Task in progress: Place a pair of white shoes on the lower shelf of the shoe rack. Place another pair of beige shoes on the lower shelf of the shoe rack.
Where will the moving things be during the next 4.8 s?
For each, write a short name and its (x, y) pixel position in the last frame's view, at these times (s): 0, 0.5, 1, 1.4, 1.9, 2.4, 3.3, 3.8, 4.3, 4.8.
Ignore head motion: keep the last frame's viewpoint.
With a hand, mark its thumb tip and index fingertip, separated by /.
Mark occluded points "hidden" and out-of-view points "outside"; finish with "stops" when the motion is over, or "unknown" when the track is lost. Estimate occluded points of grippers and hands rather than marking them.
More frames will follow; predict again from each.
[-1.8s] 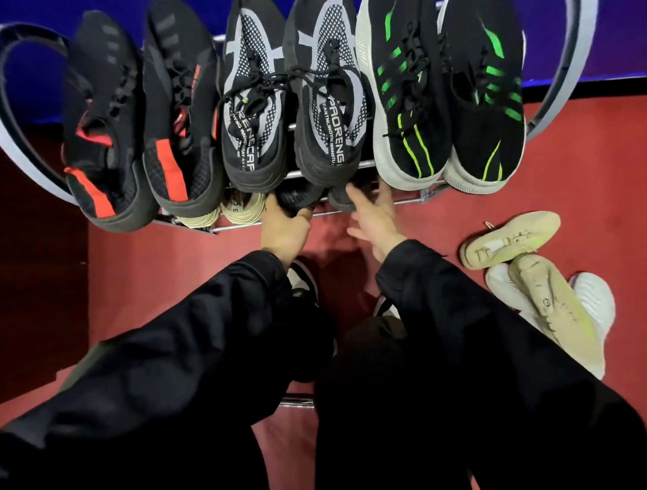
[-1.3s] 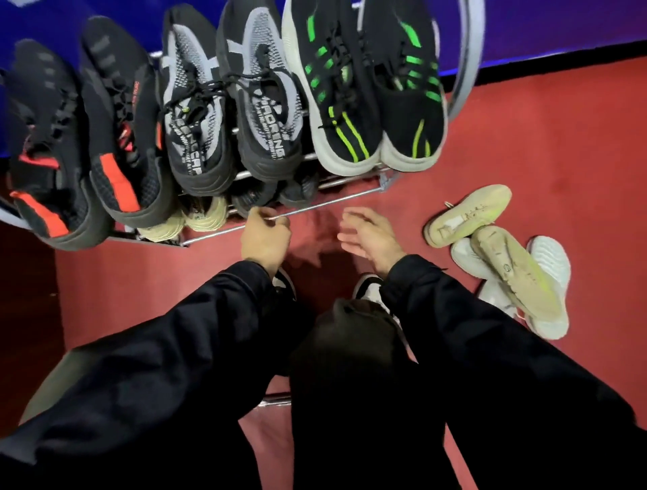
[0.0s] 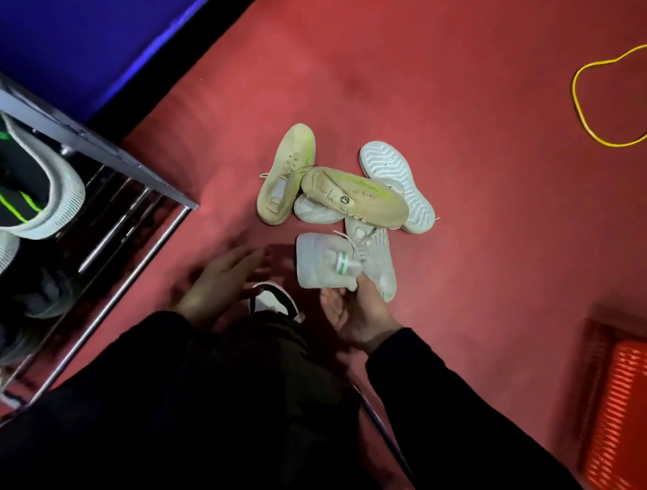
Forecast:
white shoe with green accents: (329, 261) (290, 243) (244, 256) (218, 275) (75, 281) (82, 266) (76, 255) stops
white shoe with green accents: (374, 259) (374, 259) (367, 259) (323, 268) (177, 260) (146, 248) (121, 217) stops
beige shoe: (286, 174) (286, 174) (286, 174) (286, 174) (286, 174) (286, 174) (286, 174) (285, 175) (244, 215) (217, 251)
left hand: (260, 253)/(274, 255) (270, 264)/(269, 267) (215, 277)/(207, 284) (195, 291)/(200, 307) (91, 296)/(111, 295) (86, 259)/(94, 262) (150, 281)/(165, 282) (215, 293)/(219, 293) (232, 273)/(232, 266) (230, 284)/(230, 272)
right hand: (345, 271)/(334, 285) (338, 248)/(315, 276) (363, 289)/(369, 296) (326, 284)/(324, 303) (217, 273)/(233, 270) (174, 254)/(182, 254) (222, 251)/(217, 255) (268, 209)/(281, 225) (251, 255)/(265, 255) (351, 216)/(345, 223)

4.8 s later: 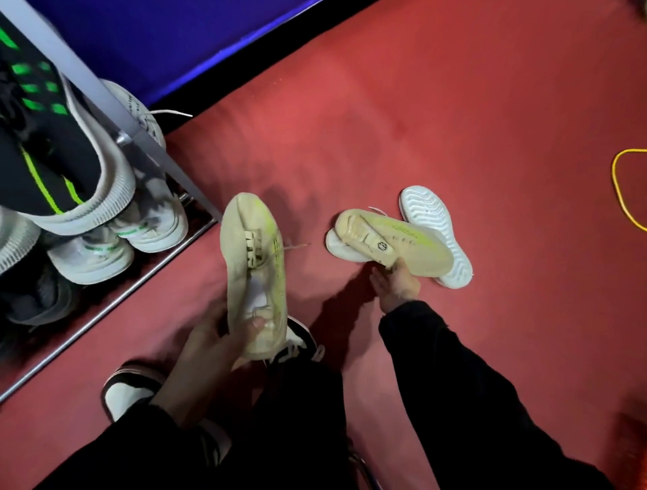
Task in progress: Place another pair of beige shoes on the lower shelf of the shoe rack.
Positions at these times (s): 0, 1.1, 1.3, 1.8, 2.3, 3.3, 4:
beige shoe: (254, 275) outside outside outside (49, 431) (19, 404) (35, 369)
beige shoe with round logo: (393, 243) outside outside outside outside outside outside
left hand: (263, 316)/(262, 301) outside outside outside outside (8, 442)/outside outside
right hand: (391, 257)/(383, 264) outside outside outside/(73, 460) (81, 435)/(87, 412) (50, 399)/(61, 385) (56, 355)/(68, 346)

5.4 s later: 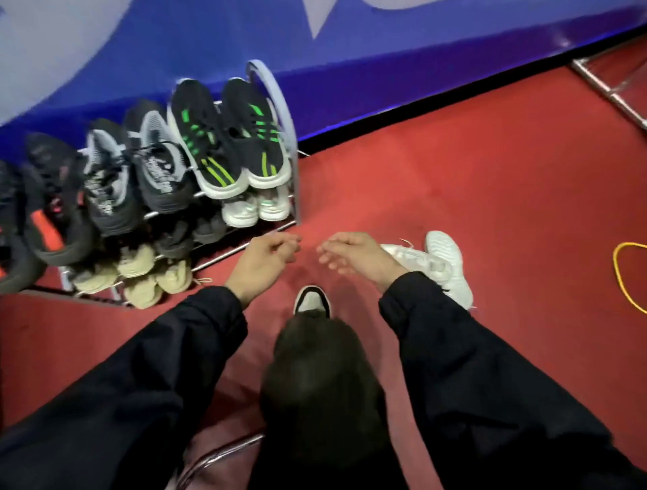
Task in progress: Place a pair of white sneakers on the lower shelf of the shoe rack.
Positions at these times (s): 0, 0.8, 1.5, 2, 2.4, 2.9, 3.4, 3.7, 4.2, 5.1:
white sneaker: (417, 264) (400, 267) (372, 282) (355, 268) (340, 274) (339, 227) (299, 253) (216, 290) (199, 328) (191, 290)
white sneaker: (449, 268) (449, 268) (449, 268) (440, 267) (437, 266) (378, 236) (366, 243) (299, 272) (215, 273) (214, 260)
left hand: (291, 244)/(300, 242) (343, 280)/(342, 282) (349, 295)/(352, 293) (367, 287)/(364, 273) (351, 290)/(349, 276) (369, 258)/(361, 250) (285, 286)/(288, 264) (203, 313)/(210, 314) (177, 338)/(170, 346) (171, 302)/(171, 299)
right hand: (324, 244)/(319, 251) (432, 261)/(455, 270) (384, 300)/(398, 296) (439, 292)/(432, 295) (430, 282)/(437, 297) (370, 273)/(385, 270) (367, 251)/(369, 256) (293, 266)/(311, 282) (217, 293)/(231, 288) (223, 266)/(230, 263)

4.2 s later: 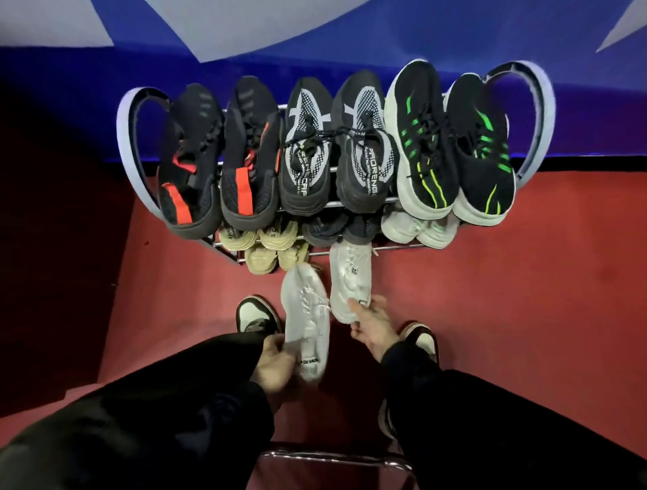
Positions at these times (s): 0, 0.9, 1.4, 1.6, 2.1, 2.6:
white sneaker: (305, 321) (302, 270) (295, 273) (312, 271) (377, 259) (369, 253)
white sneaker: (351, 280) (346, 260) (336, 254) stops
left hand: (304, 341)/(290, 340) (297, 290)/(296, 286) (286, 292)/(288, 290) (303, 292)/(306, 291) (342, 288)/(323, 284) (333, 292)/(321, 292)
right hand: (349, 304)/(361, 302) (353, 270)/(357, 268) (342, 265)/(352, 261) (336, 276)/(326, 289) (378, 268)/(380, 262) (370, 263)/(379, 256)

